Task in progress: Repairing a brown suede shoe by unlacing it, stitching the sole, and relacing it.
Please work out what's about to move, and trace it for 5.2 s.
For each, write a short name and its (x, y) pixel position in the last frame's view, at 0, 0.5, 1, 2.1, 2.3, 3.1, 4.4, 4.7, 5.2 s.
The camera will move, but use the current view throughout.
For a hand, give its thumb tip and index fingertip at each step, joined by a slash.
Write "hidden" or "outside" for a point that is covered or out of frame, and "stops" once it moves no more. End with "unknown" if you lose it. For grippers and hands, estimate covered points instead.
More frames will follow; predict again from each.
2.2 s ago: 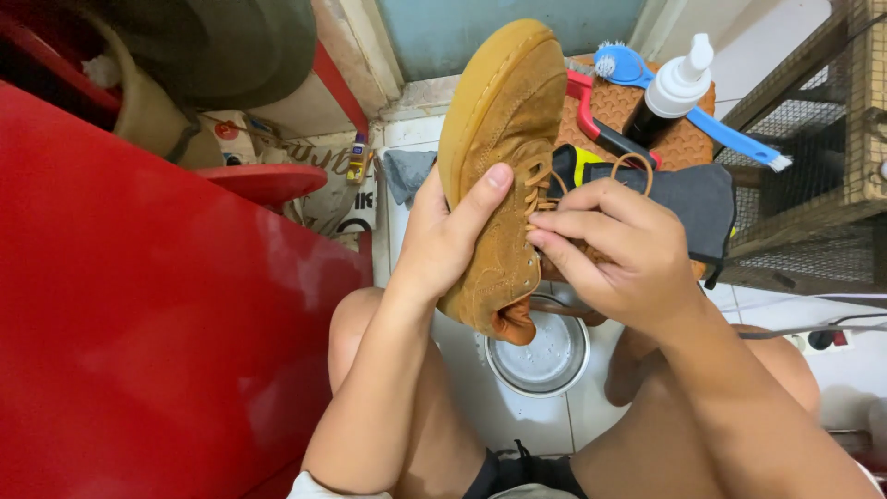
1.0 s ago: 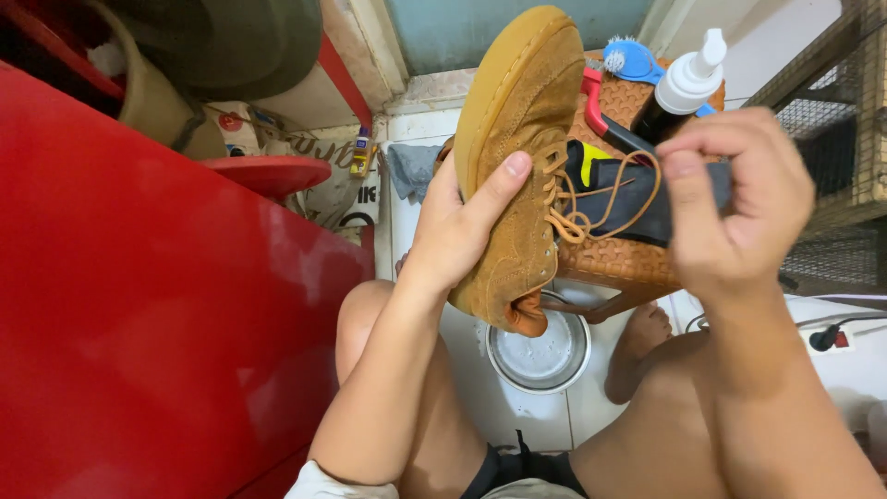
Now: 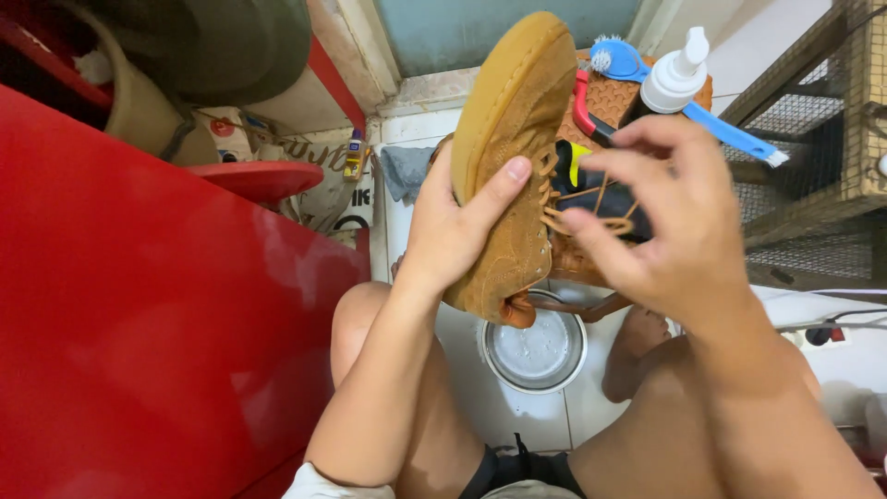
brown suede shoe: (513, 169) (516, 170) (507, 165) (506, 168) (508, 168) (513, 169) (496, 167) (490, 166) (515, 175)
tan shoelace: (589, 211) (576, 223) (622, 188) (546, 232) (553, 225) (555, 220) (576, 205) (559, 199) (560, 191)
left hand: (520, 166)/(505, 141) (523, 168)/(507, 141) (515, 161)/(497, 133) (515, 166)/(496, 140) (514, 168)/(496, 142) (520, 172)/(498, 144) (504, 165)/(487, 139) (489, 158)/(487, 136) (526, 169)/(525, 145)
right hand: (568, 207)/(587, 163) (551, 225)/(570, 201) (743, 137)/(724, 156) (532, 251)/(556, 240) (549, 226)/(557, 200) (572, 213)/(579, 226) (708, 186)/(693, 218) (788, 110)/(771, 134) (568, 190)/(571, 184)

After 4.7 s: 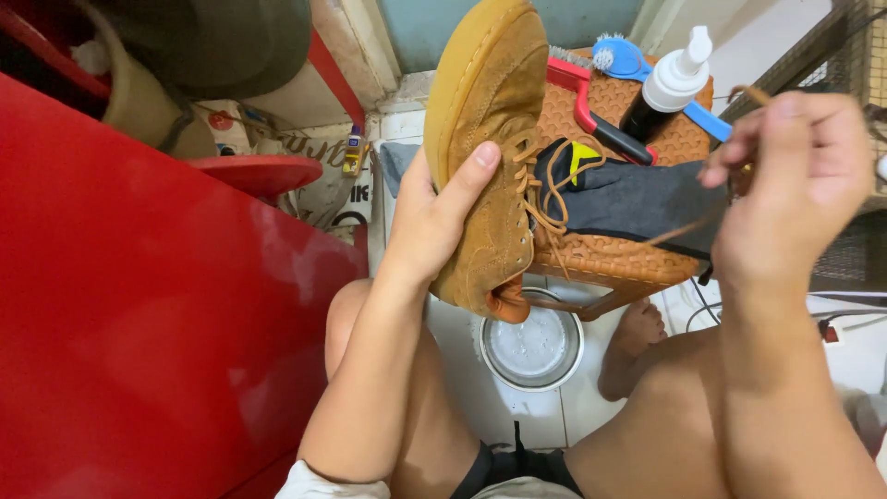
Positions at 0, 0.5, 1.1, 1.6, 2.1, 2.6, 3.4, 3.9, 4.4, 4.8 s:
brown suede shoe: (489, 159) (514, 168) (540, 177) (550, 187) (534, 187) (528, 204) (513, 220) (476, 177) (371, 145) (360, 140)
tan shoelace: (557, 194) (559, 184) (588, 183) (588, 210) (561, 202) (565, 243) (546, 253) (502, 289) (453, 302) (465, 264)
left hand: (489, 150)/(486, 129) (525, 162)/(524, 138) (542, 171)/(541, 155) (543, 179)/(558, 167) (524, 160)/(551, 159) (541, 189)/(547, 183) (527, 210)/(534, 192) (487, 180)/(448, 146) (380, 149)/(348, 136) (367, 151)/(338, 133)
right hand: (783, 106)/(766, 130) (567, 184)/(569, 178) (603, 184)/(619, 172) (599, 209)/(612, 205) (565, 218)/(558, 210) (577, 243)/(571, 243) (520, 273)/(549, 278) (466, 373)/(548, 382) outside/(442, 437) outside/(419, 414)

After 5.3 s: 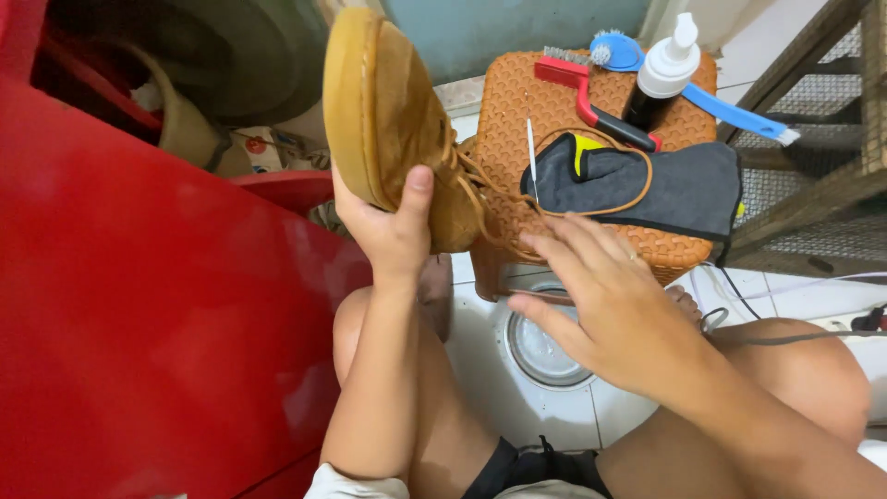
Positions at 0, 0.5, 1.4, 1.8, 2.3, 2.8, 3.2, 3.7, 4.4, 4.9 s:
brown suede shoe: (398, 136) (482, 142) (489, 171) (530, 190) (509, 190) (385, 204) (351, 209) (357, 198) (436, 224) (318, 196)
tan shoelace: (510, 215) (534, 223) (524, 223) (559, 218) (547, 228) (540, 208) (545, 196) (447, 284) (463, 238) (533, 164)
left hand: (423, 170)/(371, 134) (500, 173)/(437, 121) (439, 166)/(501, 144) (509, 201)/(525, 168) (478, 204)/(484, 159) (350, 206)/(380, 193) (306, 213)/(349, 179) (316, 214)/(351, 170) (410, 240)/(428, 202) (275, 215)/(317, 182)
right hand: (518, 307)/(529, 238) (535, 283)/(564, 303) (571, 239)/(570, 232) (559, 229)/(563, 234) (539, 259)/(556, 258) (721, 135)/(714, 205) (735, 111)/(722, 169) (487, 357)/(458, 345) (471, 237)/(472, 239) (666, 108)/(689, 145)

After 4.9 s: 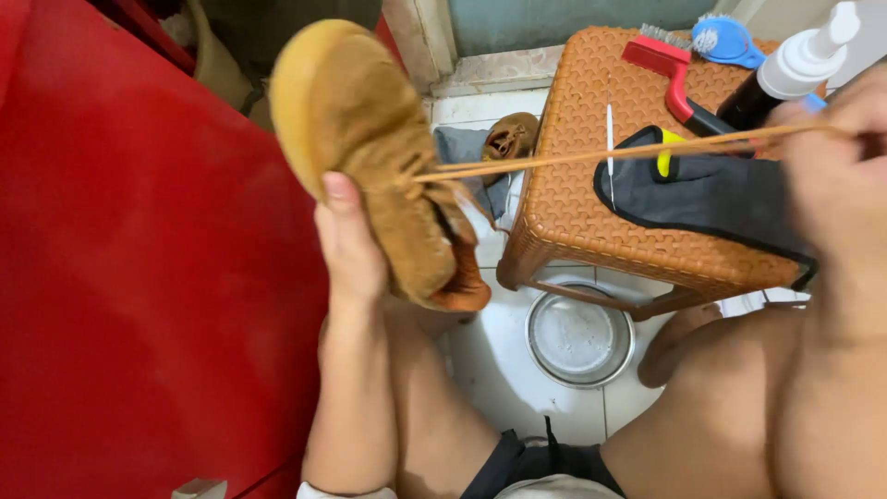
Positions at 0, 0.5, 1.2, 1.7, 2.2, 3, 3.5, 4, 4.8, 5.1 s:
brown suede shoe: (381, 166) (323, 152) (519, 226) (514, 228) (482, 204) (451, 176) (410, 159) (409, 154) (501, 215) (507, 220)
tan shoelace: (610, 154) (586, 151) (548, 245) (542, 248) (516, 219) (549, 242) (514, 304) (509, 297) (531, 237) (531, 262)
left hand: (338, 183)/(375, 149) (272, 157)/(320, 126) (494, 214)/(516, 197) (504, 216)/(511, 200) (456, 188)/(478, 181) (429, 163)/(434, 163) (398, 153)/(389, 161) (398, 149)/(389, 154) (471, 207)/(495, 179) (496, 224)/(484, 190)
right hand: (785, 108)/(805, 153) (876, 246)/(847, 114) (561, 255)/(554, 241) (549, 253)/(548, 254) (531, 249)/(536, 207) (615, 324)/(650, 330) outside/(553, 467) outside/(572, 450) (550, 241)/(542, 220) (534, 280)/(567, 293)

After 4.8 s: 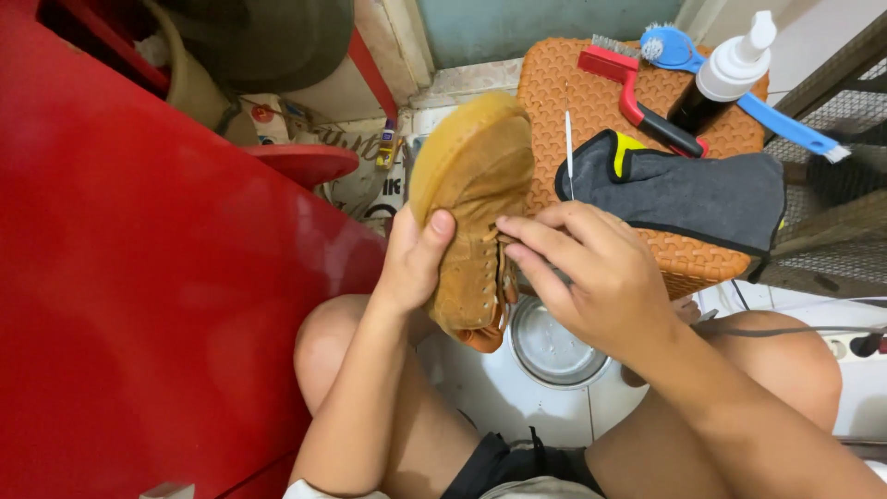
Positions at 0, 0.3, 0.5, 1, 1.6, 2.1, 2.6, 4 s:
brown suede shoe: (473, 219) (479, 223) (357, 165) (501, 202) (328, 163) (449, 190) (387, 175) (449, 204)
tan shoelace: (499, 238) (500, 263) (493, 238) (528, 236) (563, 132) (511, 251) (666, 190) (555, 204)
left hand: (441, 211)/(468, 184) (467, 227)/(458, 195) (336, 165)/(339, 155) (495, 232)/(456, 175) (316, 170)/(313, 154) (448, 217)/(407, 163) (383, 169)/(365, 169) (423, 209)/(442, 183)
right hand: (518, 242)/(509, 221) (504, 280)/(536, 292) (651, 351)/(687, 343) (519, 263)/(551, 198) (805, 116)/(796, 146) (490, 280)/(497, 276) (812, 168)/(788, 239) (547, 203)/(532, 185)

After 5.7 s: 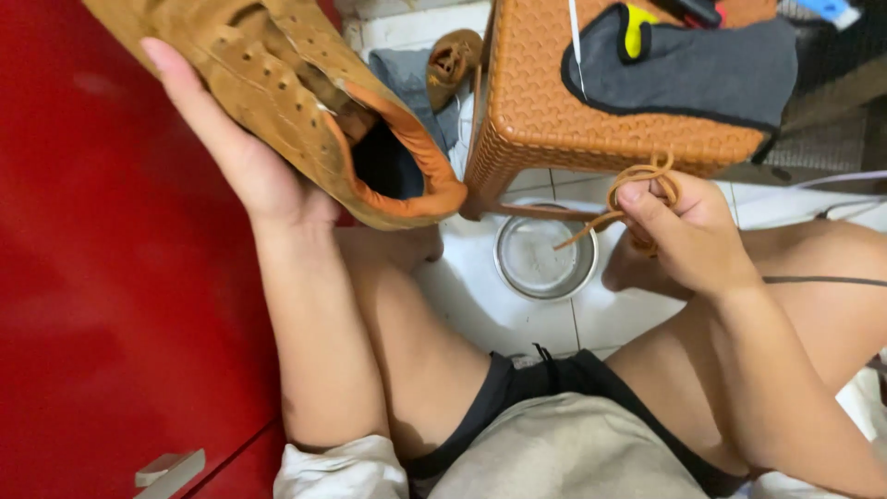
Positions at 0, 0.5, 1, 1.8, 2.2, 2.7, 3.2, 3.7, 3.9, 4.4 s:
brown suede shoe: (284, 86) (374, 112) (349, 80) (416, 85) (447, 69) (659, 3) (567, 41) (576, 79) (581, 74) (581, 74)
tan shoelace: (638, 201) (732, 182) (684, 99) outside stops
left hand: (153, 60)/outside (268, 53)/outside (232, 41)/outside (316, 56)/(403, 11) (388, 97)/(416, 36) (371, 68)/(369, 106) (542, 173)/(498, 88) (506, 203)/(488, 133) (454, 146)/(443, 143) (464, 84)/(456, 73)
right hand: (625, 189)/(643, 223) (709, 151)/(712, 175) unknown

